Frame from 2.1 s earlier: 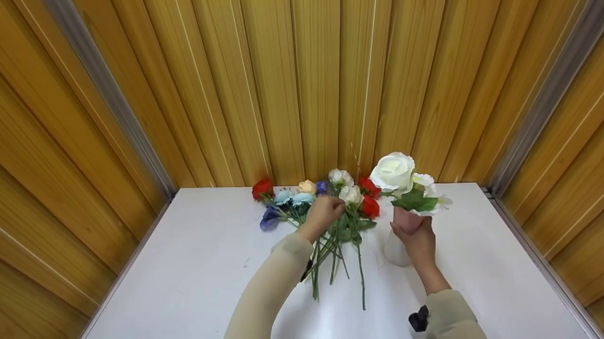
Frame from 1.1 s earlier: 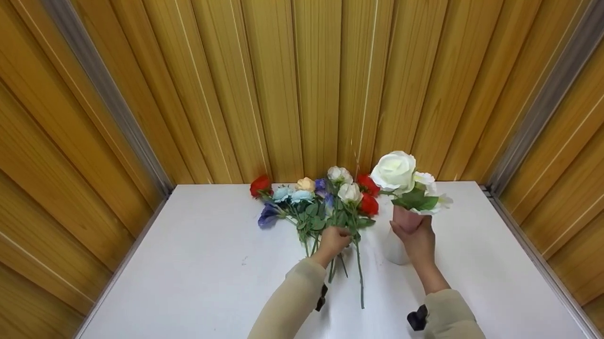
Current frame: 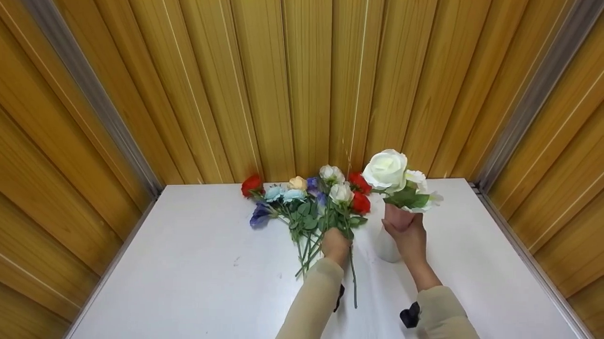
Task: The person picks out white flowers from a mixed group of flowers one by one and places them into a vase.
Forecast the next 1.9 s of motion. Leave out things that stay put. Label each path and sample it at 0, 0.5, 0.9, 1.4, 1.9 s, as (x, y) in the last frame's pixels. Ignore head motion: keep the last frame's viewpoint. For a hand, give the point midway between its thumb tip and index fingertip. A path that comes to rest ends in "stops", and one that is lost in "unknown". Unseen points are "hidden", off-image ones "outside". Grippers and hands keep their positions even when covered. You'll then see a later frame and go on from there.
white rose with leafy stem: (342, 195) (342, 194) (337, 188) (322, 148) (305, 140)
left hand: (353, 244) (353, 242) (345, 236) (337, 212) (353, 201)

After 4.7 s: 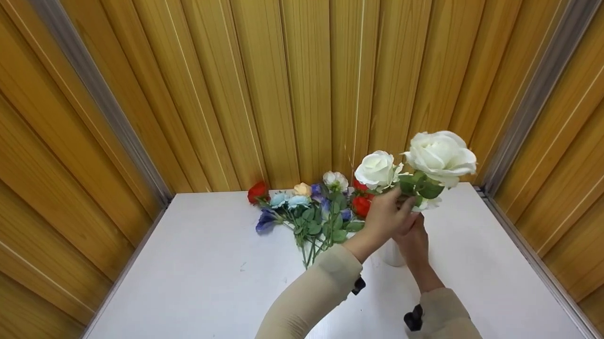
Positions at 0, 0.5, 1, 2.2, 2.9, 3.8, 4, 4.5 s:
white rose with leafy stem: (439, 163) (452, 175) (445, 168) (444, 176) (436, 182) (429, 181) stops
left hand: (419, 199) (419, 210) (417, 210) (423, 202) (420, 208) (368, 202) (347, 205) (334, 212)

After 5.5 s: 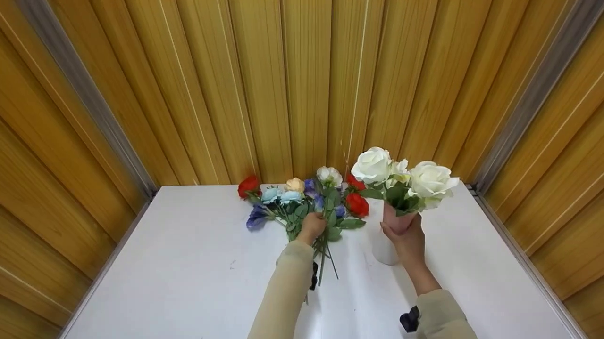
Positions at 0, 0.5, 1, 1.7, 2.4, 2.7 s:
white rose with leafy stem: (328, 178) (328, 178) (330, 179) (334, 168) (315, 110) (310, 95)
left hand: (330, 219) (332, 225) (329, 221) (326, 212) (318, 193) (321, 193)

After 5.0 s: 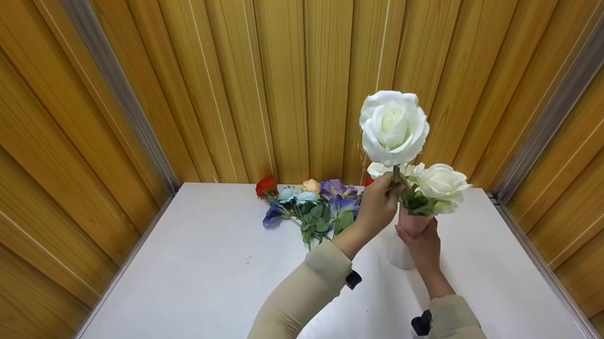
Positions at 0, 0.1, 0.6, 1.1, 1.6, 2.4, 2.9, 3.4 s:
white rose with leafy stem: (394, 131) (397, 130) (392, 143) (418, 126) (419, 162) (418, 166) (415, 161) (416, 169)
left hand: (410, 187) (413, 188) (416, 195) (418, 195) (411, 211) (415, 201) (412, 203) (410, 209)

